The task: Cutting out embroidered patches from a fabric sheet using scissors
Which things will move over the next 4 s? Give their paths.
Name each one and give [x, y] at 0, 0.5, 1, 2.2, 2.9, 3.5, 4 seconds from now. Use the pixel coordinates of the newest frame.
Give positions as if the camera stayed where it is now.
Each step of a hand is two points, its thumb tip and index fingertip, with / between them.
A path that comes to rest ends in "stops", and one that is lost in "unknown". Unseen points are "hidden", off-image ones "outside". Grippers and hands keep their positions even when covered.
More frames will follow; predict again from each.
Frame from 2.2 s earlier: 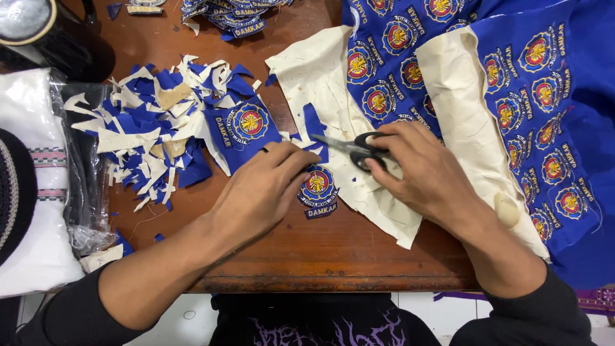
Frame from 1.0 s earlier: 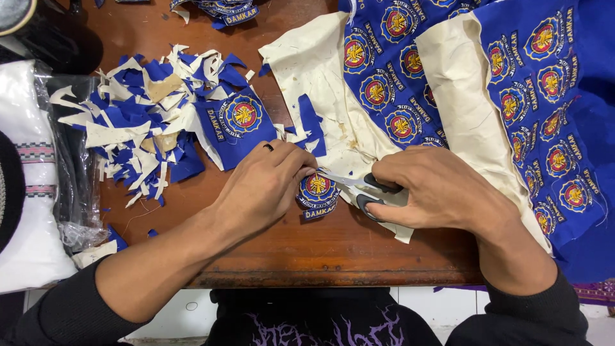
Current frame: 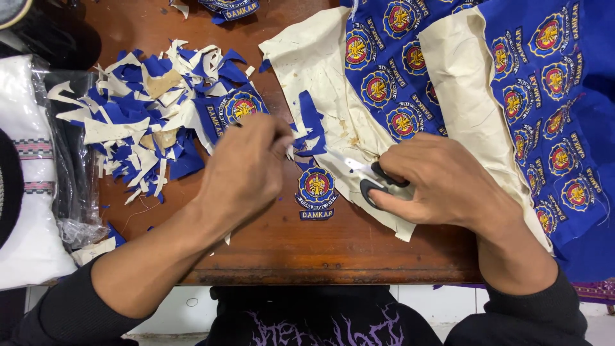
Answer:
black-handled scissors: [369, 173] [356, 148] [354, 167] [350, 164] stops
cut-out embroidered DAMKAR patch: [316, 190] [318, 192] [301, 151] [309, 159] stops
left hand: [288, 141]/[283, 139] [327, 185]/[330, 162] [295, 140]/[287, 132] [301, 163]/[310, 145] [296, 161]/[304, 144] [296, 161]/[302, 145] [296, 163]/[305, 149]
right hand: [370, 189]/[409, 185] [359, 167]/[388, 158] [361, 183]/[387, 165] [348, 182]/[394, 178] [352, 173]/[396, 173] [352, 174]/[396, 172] [352, 169]/[391, 175]

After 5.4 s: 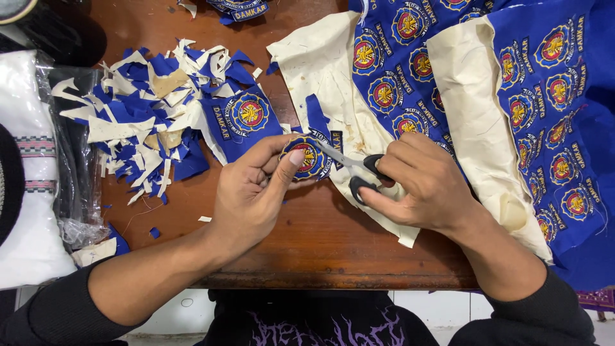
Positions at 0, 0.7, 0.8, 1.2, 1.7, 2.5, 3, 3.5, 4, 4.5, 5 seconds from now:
black-handled scissors: [352, 166] [349, 170] [349, 171] [349, 172] [351, 168] [359, 154] [354, 159] stops
cut-out embroidered DAMKAR patch: [307, 159] [315, 168] [314, 168] [312, 169] [313, 167] [314, 158] [301, 150] [295, 147] [294, 158] [304, 159] [308, 158]
left hand: [297, 156]/[305, 145] [295, 162]/[304, 170] [294, 161]/[301, 171] [293, 161]/[299, 174] [294, 163]/[300, 170] [305, 161]/[302, 153] [302, 159]/[293, 139] [296, 151]/[291, 148] [299, 153]/[303, 140] [300, 153]/[298, 131] [299, 157]/[301, 137]
right hand: [356, 180]/[390, 182] [353, 186]/[389, 178] [353, 187]/[389, 177] [352, 187]/[390, 177] [356, 180]/[389, 177] [361, 169]/[390, 164] [358, 174]/[386, 162] [360, 167]/[393, 158] [357, 172]/[390, 165] [355, 173]/[398, 170] [351, 176]/[391, 171]

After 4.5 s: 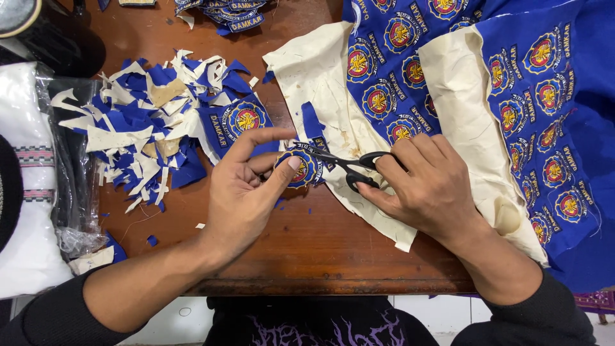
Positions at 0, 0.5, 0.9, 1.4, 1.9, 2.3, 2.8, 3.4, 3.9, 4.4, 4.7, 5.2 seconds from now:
black-handled scissors: [346, 164] [345, 165] [346, 162] [346, 163] [348, 164] [349, 163] [351, 171] [351, 171] [349, 170] [350, 169] [351, 166] [359, 156]
left hand: [296, 159]/[294, 137] [295, 163]/[297, 144] [297, 166]/[299, 155] [298, 168]/[304, 155] [302, 166]/[302, 135] [310, 173]/[304, 145] [307, 168]/[301, 151] [305, 168]/[299, 153] [307, 172]/[303, 154] stops
right hand: [350, 178]/[393, 175] [346, 181]/[386, 176] [353, 176]/[395, 177] [355, 171]/[384, 174] [359, 169]/[388, 175] [355, 175]/[386, 177] [356, 183]/[382, 179] [356, 186]/[382, 177] [356, 182]/[385, 173] [357, 182]/[382, 170] [360, 176]/[385, 167] [362, 167]/[387, 160]

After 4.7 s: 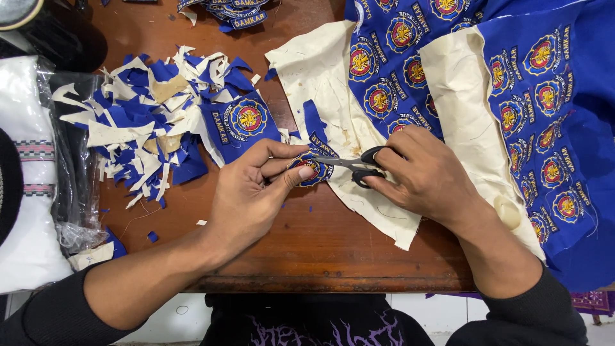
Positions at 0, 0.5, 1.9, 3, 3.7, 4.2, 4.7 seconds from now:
black-handled scissors: [352, 164] [360, 155] [353, 160] [353, 162] stops
cut-out embroidered DAMKAR patch: [310, 167] [311, 166] [308, 166] [302, 157] [309, 166] [309, 171] [305, 178]
left hand: [309, 170]/[306, 154] [309, 170]/[308, 152] [311, 166]/[308, 150] [304, 162]/[299, 131] [314, 175]/[310, 138] [316, 178]/[303, 132] [313, 175]/[301, 138]

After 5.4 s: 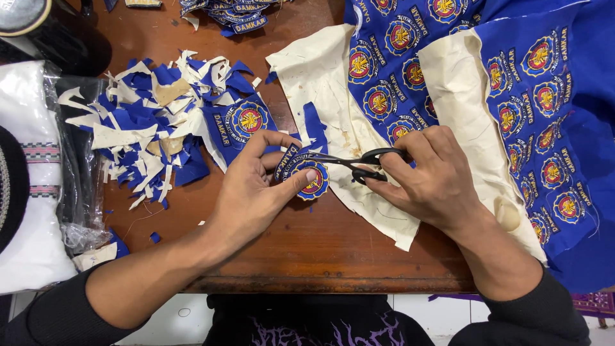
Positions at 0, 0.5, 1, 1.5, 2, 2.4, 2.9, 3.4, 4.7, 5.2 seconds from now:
left hand: [314, 173]/[297, 151] [315, 175]/[298, 151] [289, 152]/[296, 143] [296, 157]/[301, 147] [294, 156]/[297, 144] [295, 157]/[296, 145] stops

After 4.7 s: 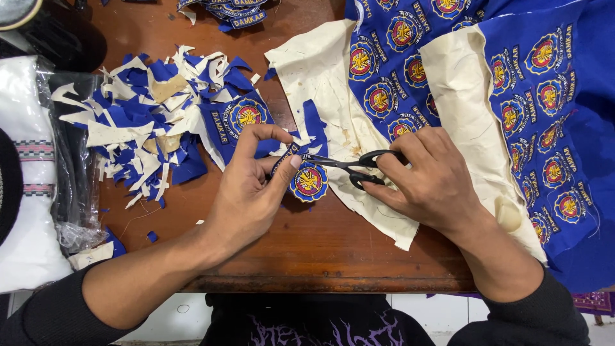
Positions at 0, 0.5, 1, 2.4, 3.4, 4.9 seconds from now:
black-handled scissors: [348, 165] [348, 167] [348, 169] [352, 166] [356, 161] [354, 178]
left hand: [297, 158]/[288, 149] [297, 158]/[290, 149] [299, 163]/[291, 150] [312, 174]/[307, 154] [314, 175]/[302, 152] [299, 163]/[315, 164]

